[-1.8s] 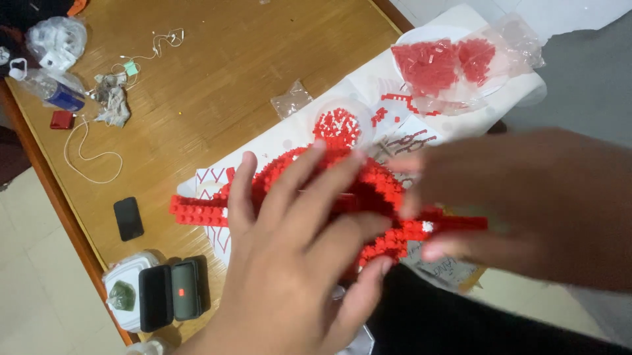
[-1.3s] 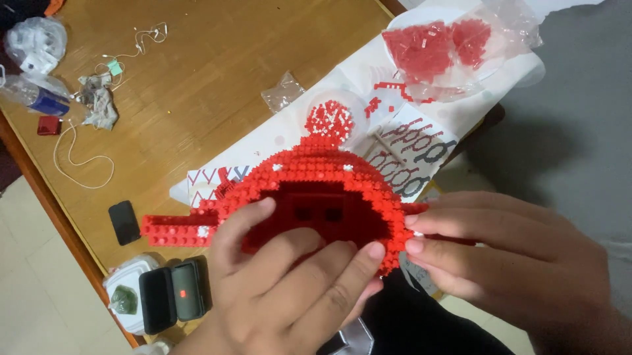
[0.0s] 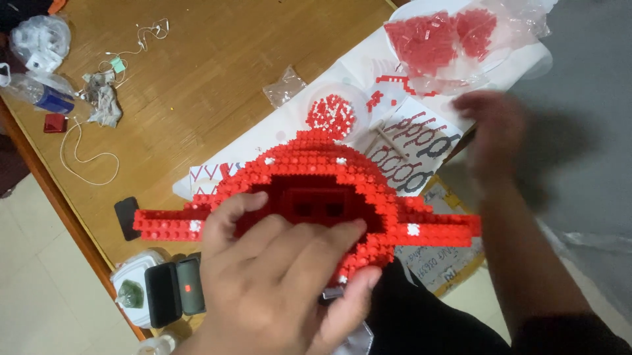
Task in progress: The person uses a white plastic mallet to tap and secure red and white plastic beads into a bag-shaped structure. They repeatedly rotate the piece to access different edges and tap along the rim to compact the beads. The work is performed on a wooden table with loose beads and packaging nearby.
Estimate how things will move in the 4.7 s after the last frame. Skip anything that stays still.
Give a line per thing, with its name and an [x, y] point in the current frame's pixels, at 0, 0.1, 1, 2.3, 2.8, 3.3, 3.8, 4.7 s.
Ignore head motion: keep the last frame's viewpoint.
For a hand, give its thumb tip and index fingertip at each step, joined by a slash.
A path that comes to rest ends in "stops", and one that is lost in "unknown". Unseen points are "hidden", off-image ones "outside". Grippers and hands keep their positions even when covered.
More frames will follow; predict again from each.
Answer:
red and white bead structure: [311, 205] [312, 205] [300, 213] [297, 223] [298, 220] [294, 219] [294, 220] [287, 226]
white plastic mallet: [394, 149] [394, 149] hidden [517, 247] [522, 243] [513, 223] [490, 251] [495, 293]
left hand: [375, 261]/[357, 225] [376, 262]/[354, 238] [370, 263]/[337, 252] [368, 270]/[326, 265] [368, 266]/[328, 264] [366, 270]/[327, 263] [366, 270]/[325, 265] [308, 295]/[271, 259]
right hand: [497, 98]/[463, 103] [423, 127]/[419, 147] [418, 155]/[416, 152] [581, 237]/[543, 230] [596, 236]/[553, 219] [593, 221]/[548, 209] [579, 246]/[541, 224] [579, 260]/[532, 245]

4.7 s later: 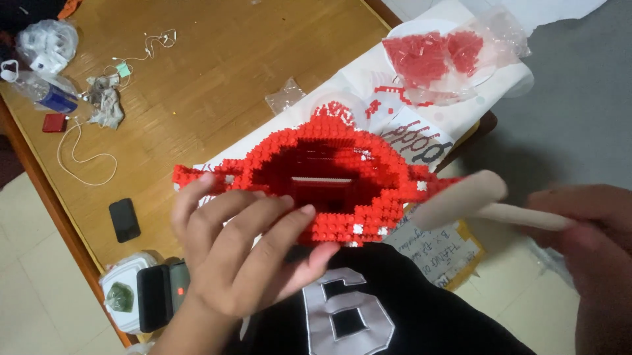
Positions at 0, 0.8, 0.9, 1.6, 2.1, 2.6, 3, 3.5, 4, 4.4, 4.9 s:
red and white bead structure: [321, 182] [319, 190] [320, 192] [305, 222] [308, 236] [312, 231] [315, 233] [322, 228] [338, 231] [342, 234] [343, 245]
white plastic mallet: [506, 212] [461, 229] [453, 219] [418, 247] [452, 308] [394, 304] [367, 278] [553, 170] [569, 165] [551, 162] [494, 191]
left hand: [338, 243]/[306, 212] [312, 259]/[241, 225] [291, 250]/[207, 185] [279, 303]/[227, 231] [278, 322]/[225, 251] [280, 321]/[230, 251] [284, 321]/[228, 251] [288, 316]/[234, 247] [301, 310]/[249, 236] [299, 319]/[245, 241] [304, 330]/[252, 262]
right hand: [568, 215]/[528, 212] [519, 244]/[492, 226] [507, 239]/[487, 231] [475, 261]/[445, 261] [461, 315]/[458, 333] [434, 317]/[419, 308] [421, 305]/[402, 271] [564, 297]/[546, 262] [577, 222]/[537, 239] [570, 224]/[531, 236] [552, 216]/[507, 223]

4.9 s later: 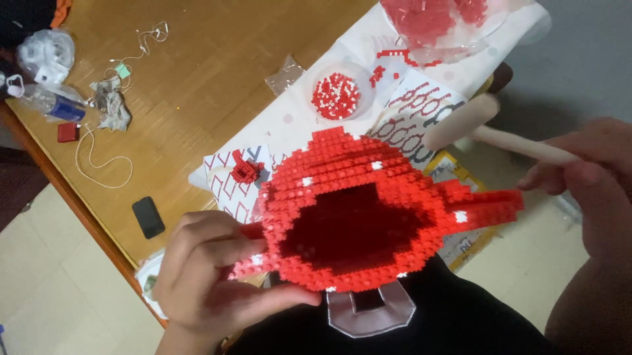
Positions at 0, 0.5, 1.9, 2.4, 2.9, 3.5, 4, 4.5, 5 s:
red and white bead structure: [351, 215] [346, 227] [349, 210] [350, 212] [344, 217] [344, 212] [345, 223] [327, 149] [334, 165]
white plastic mallet: [509, 142] [532, 159] [543, 74] [534, 74] [531, 82] [585, 138] [569, 126] [546, 20] [592, 35]
left hand: [320, 301]/[260, 241] [321, 309]/[252, 254] [314, 297]/[253, 237] [318, 299]/[253, 241] [252, 275]/[236, 247] [247, 272]/[236, 249] [271, 281]/[255, 257] [236, 178]/[224, 145] [243, 203]/[208, 162]
right hand: [575, 160]/[525, 175] [580, 157]/[534, 158] [528, 175]/[520, 173] [492, 205]/[516, 173] [484, 205]/[516, 180] [482, 224]/[543, 184] [467, 246]/[513, 197] [455, 118]/[465, 118] [466, 140]/[475, 126]

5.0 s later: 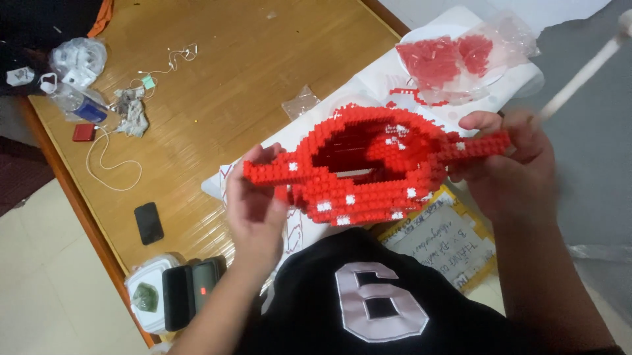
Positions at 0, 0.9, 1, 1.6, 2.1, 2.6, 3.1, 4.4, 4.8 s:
red and white bead structure: [370, 164] [360, 149] [359, 153] [350, 157] [349, 156] [349, 155] [351, 155] [360, 139] [313, 149]
white plastic mallet: [585, 75] [614, 97] [610, 94] [540, 164] [523, 148] [576, 149] [558, 139] [395, 159] [346, 149]
left hand: [286, 190]/[260, 152] [332, 197]/[306, 124] [330, 204]/[303, 128] [325, 207]/[296, 134] [327, 205]/[297, 135] [327, 204]/[295, 140] [319, 212]/[286, 128] [267, 133]/[255, 94] [248, 148]/[241, 114]
right hand: [483, 153]/[491, 141] [491, 166]/[499, 163] [511, 162]/[510, 163] [592, 198]/[567, 204] [573, 172]/[554, 175] [617, 175]/[580, 171] [607, 169]/[575, 168] [446, 207]/[423, 213] [365, 220]/[353, 211]

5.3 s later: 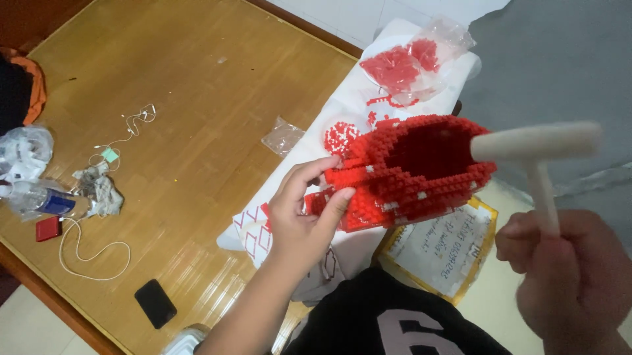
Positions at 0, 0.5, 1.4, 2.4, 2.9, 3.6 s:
red and white bead structure: [410, 173] [425, 171] [428, 169] [432, 144] [435, 147] [413, 169]
white plastic mallet: [539, 177] [460, 168] [403, 185] [415, 212] [417, 224] [499, 180]
left hand: [350, 189]/[335, 161] [353, 186]/[335, 155] [356, 189]/[331, 149] [365, 179]/[357, 163] [367, 182]/[355, 165] [386, 236]/[350, 187]
right hand: [550, 231]/[517, 228] [507, 224]/[482, 219] [460, 223]/[438, 211] [509, 216]/[488, 227] [465, 243]/[449, 236] [491, 199]/[474, 203]

